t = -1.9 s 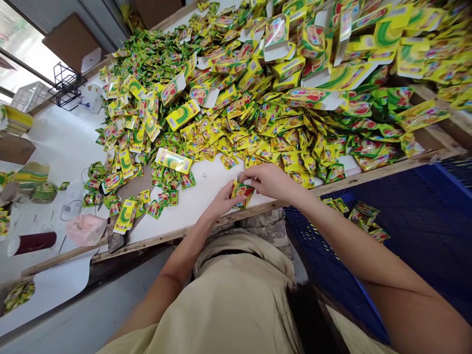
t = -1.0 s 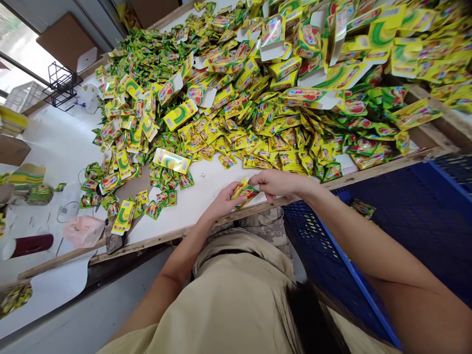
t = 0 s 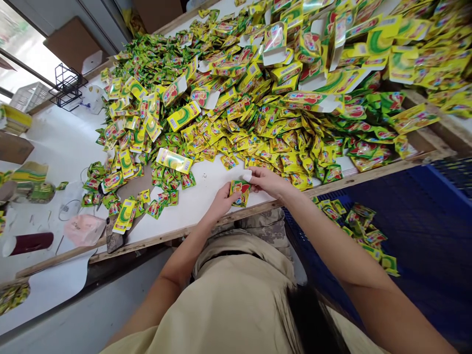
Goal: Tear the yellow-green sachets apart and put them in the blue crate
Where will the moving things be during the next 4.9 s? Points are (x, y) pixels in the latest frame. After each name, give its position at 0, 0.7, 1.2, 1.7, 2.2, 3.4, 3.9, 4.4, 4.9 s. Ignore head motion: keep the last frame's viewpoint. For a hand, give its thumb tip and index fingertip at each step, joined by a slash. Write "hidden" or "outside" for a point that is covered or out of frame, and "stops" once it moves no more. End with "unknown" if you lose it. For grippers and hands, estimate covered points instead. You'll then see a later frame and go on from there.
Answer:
left hand: (244, 192)/(242, 186) (232, 177)/(243, 181) (228, 184)/(227, 184) (232, 186)/(230, 184) (233, 189)/(232, 186) (233, 193)/(232, 187) (234, 195)/(233, 192) (234, 190)/(231, 184) (193, 178)/(190, 174)
right hand: (240, 179)/(244, 178) (235, 188)/(237, 182) (232, 183)/(234, 183) (234, 185)/(235, 184) (238, 186)/(238, 185) (240, 189)/(238, 188) (246, 191)/(237, 192) (243, 189)/(235, 188) (318, 193)/(319, 187)

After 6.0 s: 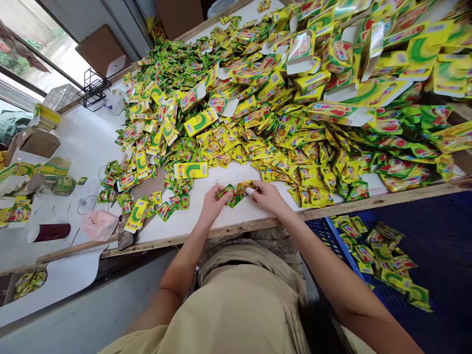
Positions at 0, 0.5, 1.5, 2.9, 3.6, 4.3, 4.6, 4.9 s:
small yellow-green carton: (191, 170) (191, 170) (191, 170) (191, 168) (210, 168) (240, 189) (249, 201) (251, 203)
bunch of green and yellow sachets: (237, 193) (239, 195) (239, 195) (250, 198) (268, 191) (265, 183) (257, 184) (256, 183)
left hand: (233, 193)/(228, 193) (237, 197)/(231, 196) (246, 200)/(241, 189) (203, 165)/(202, 171) (216, 168)/(208, 172) (242, 198)/(239, 180) (250, 207)/(246, 187) (254, 212)/(247, 190)
right hand: (247, 190)/(253, 195) (243, 194)/(248, 195) (239, 198)/(241, 193) (249, 197)/(247, 196) (270, 188)/(268, 186) (267, 182)/(269, 182) (260, 183)/(256, 182) (257, 179)/(253, 174)

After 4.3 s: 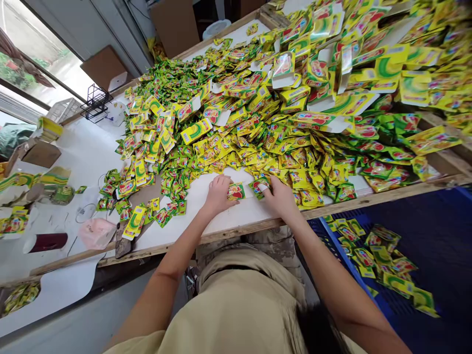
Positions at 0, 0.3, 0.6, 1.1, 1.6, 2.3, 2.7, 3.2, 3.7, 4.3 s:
small yellow-green carton: (233, 192) (240, 200) (242, 203) (240, 198) (242, 200) (238, 209) (237, 211) (237, 213) (235, 209) (239, 210)
bunch of green and yellow sachets: (259, 187) (251, 188) (250, 187) (247, 185) (246, 185) (237, 198) (237, 200) hidden hidden hidden
left hand: (238, 202)/(234, 185) (245, 211)/(240, 191) (249, 215)/(242, 194) (247, 205)/(237, 189) (250, 209)/(239, 192) (249, 207)/(241, 201) (245, 205)/(242, 199) (248, 210)/(243, 200) (244, 209)/(238, 203) (236, 192)/(242, 194)
right hand: (261, 186)/(262, 186) (253, 187)/(250, 186) (251, 183)/(247, 178) (255, 187)/(246, 177) (252, 184)/(255, 179) (250, 195)/(242, 194) (252, 198)/(242, 198) (251, 202)/(239, 202) (251, 191)/(247, 186) (247, 199)/(245, 193)

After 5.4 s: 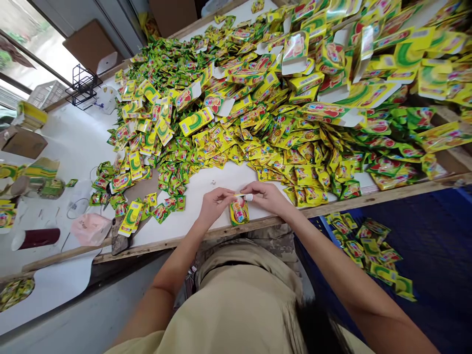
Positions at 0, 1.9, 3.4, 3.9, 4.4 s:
left hand: (236, 198)/(235, 198) (186, 193)/(168, 177) (210, 163)/(205, 166) (226, 174)/(225, 172) unknown

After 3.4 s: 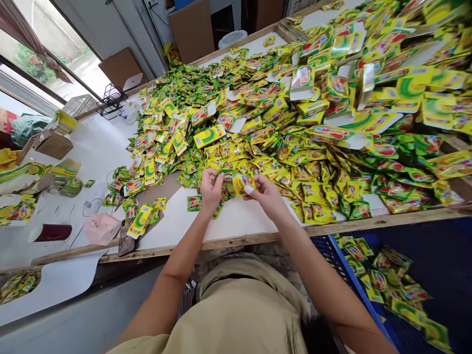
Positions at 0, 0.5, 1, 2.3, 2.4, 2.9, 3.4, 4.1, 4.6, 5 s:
small yellow-green carton: (209, 136) (209, 136) (209, 136) (223, 137) (242, 177) (257, 214) stops
bunch of yellow sachets: (243, 185) (245, 185) (244, 185) (284, 192) (293, 185) (266, 190) (252, 192) (257, 197) stops
left hand: (222, 173)/(217, 176) (237, 184)/(235, 183) unknown
right hand: (245, 188)/(250, 184) (244, 190)/(252, 190) (243, 193)/(251, 194) (275, 190)/(277, 185) (283, 183)/(284, 178) (269, 195)/(263, 189) (259, 192)/(250, 187) (261, 201)/(261, 196) (262, 196)/(263, 196) (270, 197)/(265, 198)

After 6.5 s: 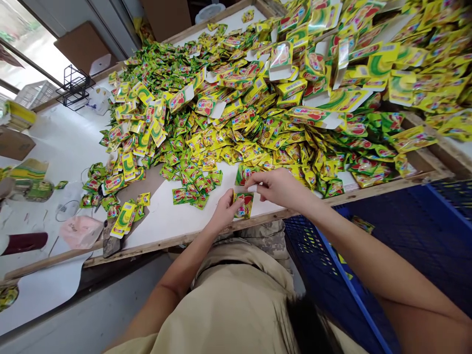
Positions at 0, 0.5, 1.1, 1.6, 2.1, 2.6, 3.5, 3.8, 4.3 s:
small green sachet: (243, 175) (239, 178) (238, 181) (238, 190) (238, 194) hidden hidden hidden hidden
left hand: (246, 201)/(244, 197) (239, 205)/(239, 197) (239, 205)/(238, 197) (240, 203)/(240, 196) (242, 203)/(242, 194) (241, 204)/(240, 197) (242, 201)/(238, 197) (239, 200)/(238, 194) (234, 195)/(235, 193)
right hand: (255, 188)/(243, 191) (249, 175)/(238, 169) (248, 182)/(251, 181) (250, 186)/(244, 186) (249, 190)/(239, 191) (248, 196)/(237, 201) (245, 198)/(236, 202) (244, 191)/(241, 181) (238, 195)/(237, 190)

